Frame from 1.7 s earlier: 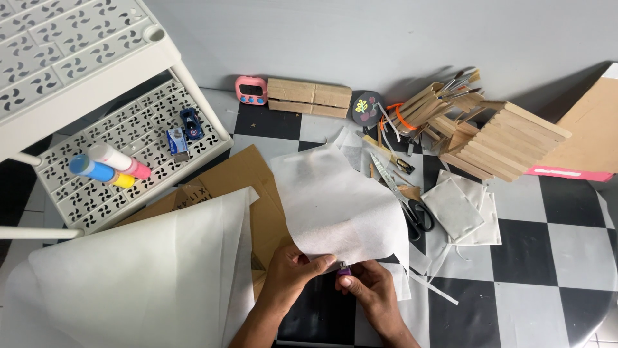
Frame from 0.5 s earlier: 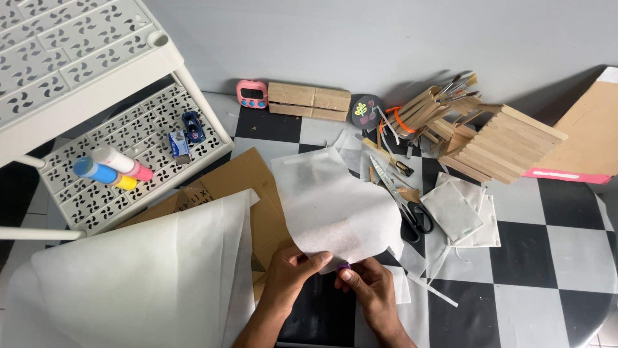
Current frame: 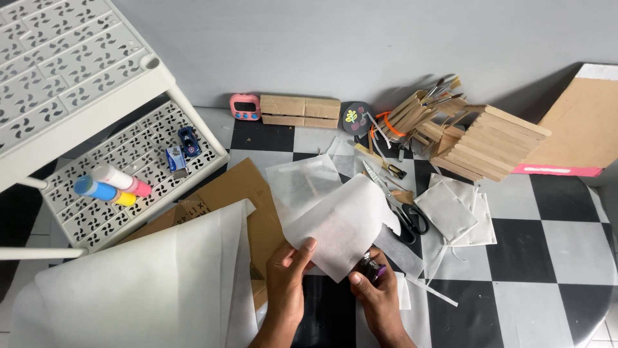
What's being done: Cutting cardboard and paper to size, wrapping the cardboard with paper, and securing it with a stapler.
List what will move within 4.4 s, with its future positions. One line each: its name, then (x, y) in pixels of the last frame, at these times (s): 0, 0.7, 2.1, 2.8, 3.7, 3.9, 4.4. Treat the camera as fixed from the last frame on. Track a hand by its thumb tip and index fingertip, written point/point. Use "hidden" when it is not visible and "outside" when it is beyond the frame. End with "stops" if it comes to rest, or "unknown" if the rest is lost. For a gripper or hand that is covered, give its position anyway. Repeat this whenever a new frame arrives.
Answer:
cardboard square wrapped in white paper: (338, 232) (340, 233) (308, 236) (331, 243) (316, 227) (320, 230) (321, 235)
small purple stapler: (373, 269) (380, 264) (342, 288) (352, 290) stops
black-handled scissors: (401, 210) (401, 210) (401, 210) (401, 210) (396, 211) (407, 223) (394, 312)
left hand: (311, 245)/(318, 240) (310, 245)/(314, 247) (284, 235)/(288, 226) (322, 259)/(316, 239) (311, 244)/(303, 224) (319, 248)/(305, 219) (319, 249)/(305, 227)
right hand: (351, 273)/(359, 257) (359, 264)/(365, 263) (330, 298)/(335, 262) (364, 273)/(384, 256) (397, 231)/(407, 204) (415, 241)/(409, 222) (397, 340)/(384, 325)

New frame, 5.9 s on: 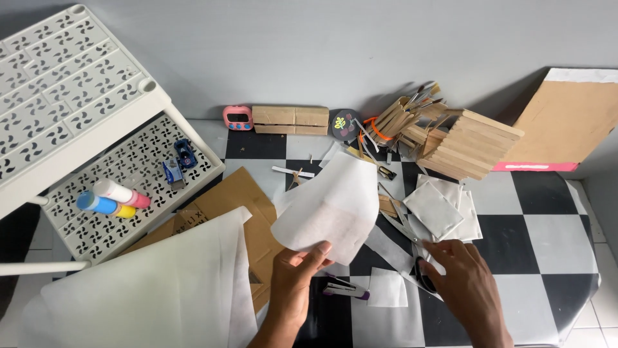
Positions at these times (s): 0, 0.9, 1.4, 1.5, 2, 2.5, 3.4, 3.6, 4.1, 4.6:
cardboard square wrapped in white paper: (333, 215) (351, 218) (317, 202) (315, 203) (333, 218) stops
small purple stapler: (346, 289) (346, 289) (341, 282) (357, 269) (382, 254) (366, 258) (353, 270) (352, 269) (352, 265) (359, 261)
left hand: (325, 251)/(333, 245) (329, 248)/(334, 246) (295, 237)/(298, 236) (292, 238)/(295, 237) (303, 246)/(305, 228) (331, 262)/(327, 244) (330, 268)/(323, 240) (328, 267)/(322, 237) (322, 261)/(317, 238) (305, 250)/(307, 249)
right hand: (423, 264)/(424, 245) (380, 245)/(373, 242) (332, 292)/(338, 272) (354, 269)/(353, 256) (351, 256)/(361, 261) (364, 265)/(358, 247) (339, 283)/(345, 268) (338, 281)/(347, 271) (339, 272)/(346, 270) (349, 267)/(351, 264)

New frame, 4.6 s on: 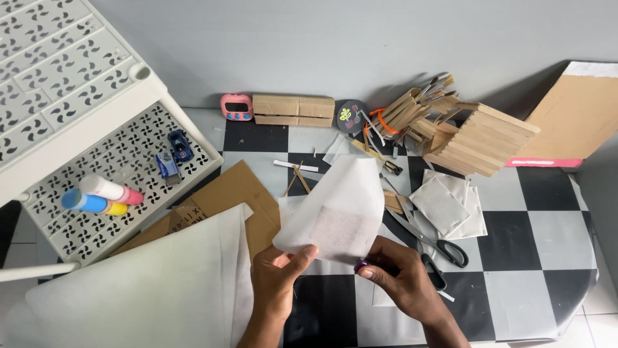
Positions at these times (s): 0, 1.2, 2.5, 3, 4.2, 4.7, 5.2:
cardboard square wrapped in white paper: (338, 218) (357, 212) (327, 232) (339, 234) (310, 219) (320, 218) (328, 220)
small purple stapler: (367, 265) (368, 262) (351, 292) stops
black-handled scissors: (426, 242) (426, 242) (426, 242) (426, 242) (439, 272) (386, 302) (369, 284)
left hand: (311, 253)/(312, 251) (342, 254)/(346, 247) (298, 248)/(301, 241) (347, 269)/(341, 252) (322, 249)/(307, 230) (334, 251)/(313, 226) (344, 257)/(325, 229)
right hand: (357, 271)/(358, 267) (372, 264)/(368, 261) (339, 291)/(348, 271) (365, 255)/(355, 250) (458, 295)/(436, 261) (399, 342)/(368, 304) (370, 334)/(349, 283)

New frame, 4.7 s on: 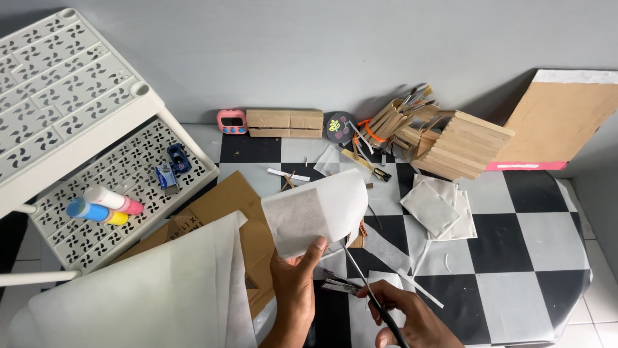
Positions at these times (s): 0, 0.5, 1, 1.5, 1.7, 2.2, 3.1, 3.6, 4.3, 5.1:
cardboard square wrapped in white paper: (307, 217) (315, 218) (313, 219) (316, 221) (318, 224) (317, 229) (319, 237) (321, 240) (325, 241) (317, 250)
black-handled scissors: (375, 298) (358, 280) (354, 277) (356, 276) (357, 275) (354, 279) (354, 275) (356, 273) (358, 270) (362, 283)
left hand: (321, 247)/(302, 226) (330, 252)/(313, 228) (330, 250)/(312, 228) (333, 253)/(320, 235) (332, 258)/(316, 234) (310, 222)/(307, 225) (313, 228)/(310, 229) (319, 235)/(315, 235) (322, 238)/(317, 240) (315, 245)/(315, 237)
right hand: (382, 330)/(357, 300) (354, 322)/(338, 279) (348, 314)/(337, 278) (348, 311)/(340, 278) (351, 308)/(340, 278) (348, 313)/(339, 282) (347, 312)/(340, 281) (354, 310)/(347, 287) (357, 305)/(350, 285) (373, 320)/(343, 289)

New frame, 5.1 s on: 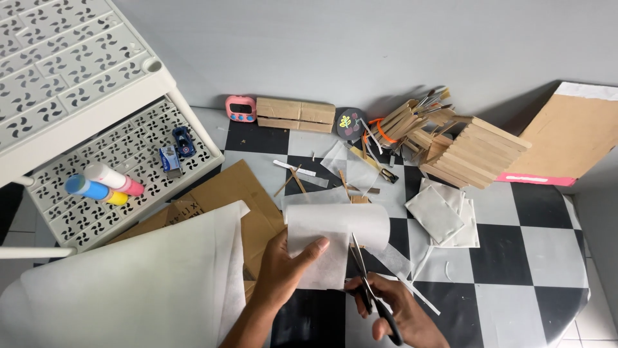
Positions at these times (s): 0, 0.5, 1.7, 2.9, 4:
cardboard square wrapped in white paper: (323, 251) (310, 241) (310, 255) stops
black-handled scissors: (369, 290) (389, 302) (378, 289) (375, 287) (373, 282)
left hand: (321, 246)/(321, 238) (305, 239)/(304, 216) (305, 254)/(307, 237) (306, 250)/(300, 246) (309, 251)/(305, 240)
right hand: (378, 329)/(345, 293) (427, 345)/(375, 324) (403, 327)/(362, 299) (393, 327)/(362, 295) (393, 319)/(394, 287)

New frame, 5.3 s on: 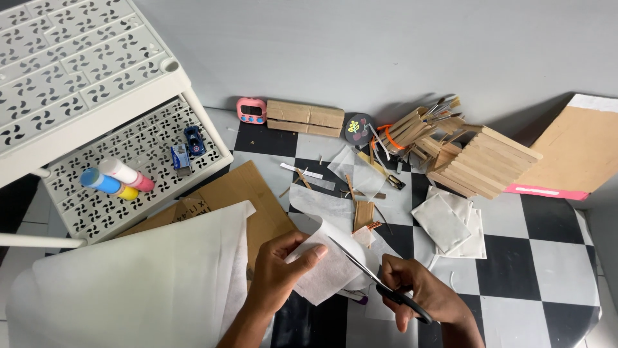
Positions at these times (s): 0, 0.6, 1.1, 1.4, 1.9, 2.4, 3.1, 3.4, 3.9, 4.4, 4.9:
cardboard square wrapped in white paper: (325, 266) (330, 271) (327, 270) (328, 270) (327, 278) (326, 276) (325, 277) (323, 267) (299, 231) (258, 197) (264, 206)
black-handled scissors: (381, 284) (381, 284) (380, 282) (380, 286) (381, 288) (371, 289) (368, 288) (383, 276) (411, 251) (402, 251) (395, 243)
left hand: (322, 254)/(321, 254) (326, 260)/(327, 255) (326, 261)/(314, 266) (326, 263)/(312, 271) (327, 263)/(326, 265) (326, 260)/(313, 269) (326, 262)/(317, 267) (321, 253)/(319, 256) (278, 224)/(281, 215) (241, 218)/(235, 209) (256, 224)/(251, 210)
right hand: (398, 327)/(399, 288) (392, 329)/(397, 287) (398, 323)/(397, 287) (396, 325)/(396, 288) (402, 325)/(395, 287) (381, 327)/(382, 296) (367, 324)/(377, 291) (373, 299)/(375, 267) (401, 268)/(415, 255) (403, 274)/(411, 256) (322, 296)/(328, 236)

